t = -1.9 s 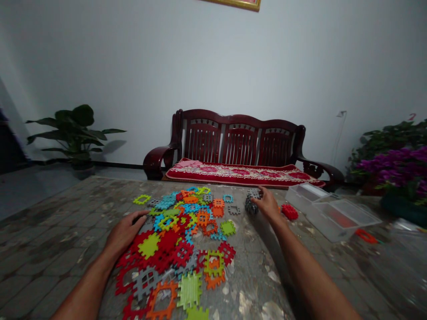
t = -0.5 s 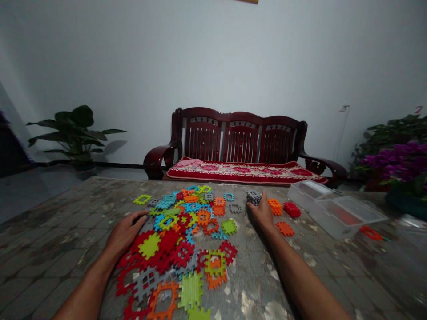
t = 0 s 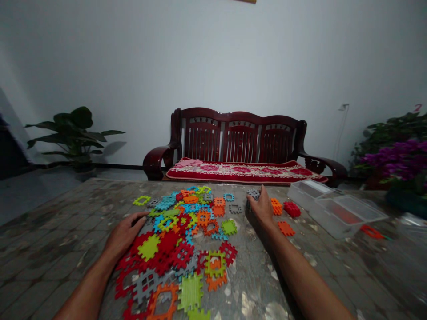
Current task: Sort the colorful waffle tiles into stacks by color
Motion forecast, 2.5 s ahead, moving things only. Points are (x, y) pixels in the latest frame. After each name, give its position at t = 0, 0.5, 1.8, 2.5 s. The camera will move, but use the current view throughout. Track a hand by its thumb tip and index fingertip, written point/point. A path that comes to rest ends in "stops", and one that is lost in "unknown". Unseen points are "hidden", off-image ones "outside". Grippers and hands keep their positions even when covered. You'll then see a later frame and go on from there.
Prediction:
right hand: (249, 195)/(260, 184) (247, 197)/(263, 184) (261, 208)/(243, 183) (257, 206)/(240, 185)

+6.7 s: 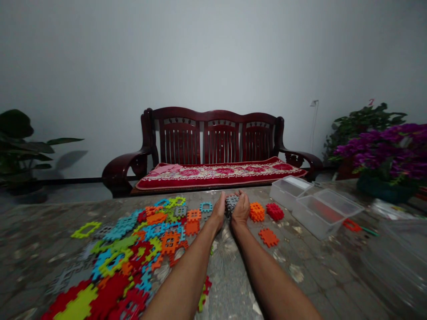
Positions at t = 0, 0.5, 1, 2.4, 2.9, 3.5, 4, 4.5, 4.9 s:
right hand: (243, 194)/(237, 190) (245, 193)/(234, 193) (243, 194)/(232, 194) (232, 211)/(236, 194) (238, 217)/(235, 196) (241, 224)/(240, 209) (258, 223)/(257, 204) (268, 218)/(265, 195) (270, 218)/(262, 195)

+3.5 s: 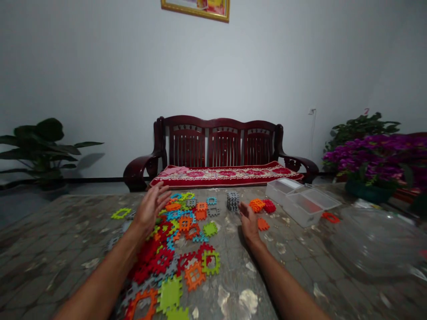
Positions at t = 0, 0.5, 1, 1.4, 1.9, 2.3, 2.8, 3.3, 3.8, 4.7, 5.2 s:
left hand: (158, 187)/(164, 183) (131, 222)/(135, 217) (91, 236)/(97, 230) (99, 234)/(105, 229) (99, 234)/(105, 228) (100, 233)/(106, 228) stops
right hand: (240, 214)/(239, 203) (253, 213)/(253, 200) (262, 211)/(261, 193) (264, 212)/(258, 193) (262, 210)/(256, 194) (261, 212)/(254, 194) (258, 215)/(243, 196) (257, 209)/(250, 190) (250, 208)/(252, 194) (259, 217)/(245, 197) (256, 213)/(241, 198)

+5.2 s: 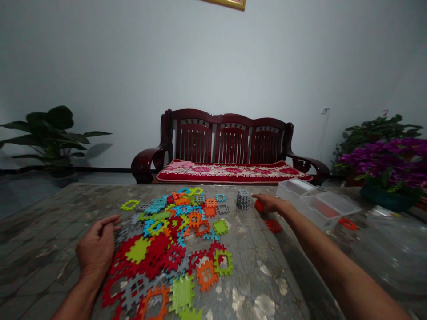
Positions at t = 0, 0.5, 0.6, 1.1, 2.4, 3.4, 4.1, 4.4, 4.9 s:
right hand: (267, 213)/(250, 197) (282, 208)/(275, 192) (282, 208)/(275, 194) (266, 203)/(268, 200) (280, 214)/(269, 204) (274, 223)/(273, 216) (277, 218)/(271, 217) stops

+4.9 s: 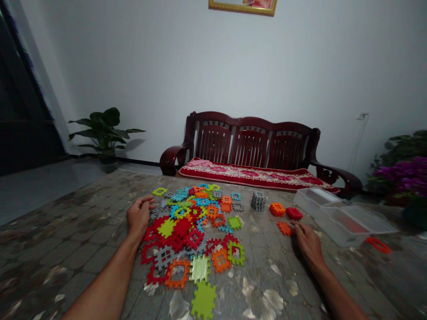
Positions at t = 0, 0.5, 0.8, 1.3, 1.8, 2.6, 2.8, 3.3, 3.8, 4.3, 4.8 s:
orange window waffle tile: (212, 211) (212, 211) (212, 211) (212, 211) (212, 211) (247, 215) (253, 222) (251, 223) (272, 206) stops
right hand: (296, 225)/(289, 224) (294, 224)/(287, 222) (293, 226)/(286, 223) (250, 230)/(243, 226) (216, 218)/(214, 207) (247, 211)/(247, 221) (253, 218)/(255, 223) (252, 228)/(253, 221) (271, 212)/(270, 206) (283, 210)/(277, 196) (280, 218)/(265, 197)

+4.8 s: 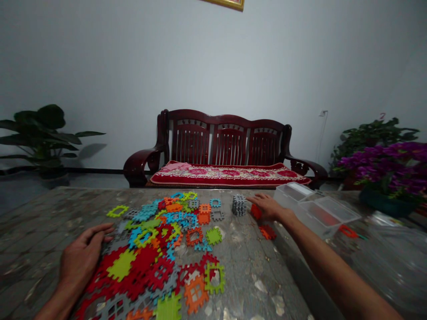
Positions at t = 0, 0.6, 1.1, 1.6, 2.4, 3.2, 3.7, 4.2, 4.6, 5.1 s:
solid orange waffle tile: (204, 218) (204, 218) (204, 218) (204, 218) (203, 218) (206, 211) (221, 214) (238, 229) (253, 222) (267, 230)
right hand: (262, 220)/(246, 198) (256, 213)/(243, 197) (260, 210)/(252, 195) (209, 216)/(205, 214) (207, 223)/(206, 222) (210, 207)/(210, 208) (223, 205)/(222, 214) (240, 235)/(240, 220) (253, 231)/(250, 214) (272, 238)/(265, 219)

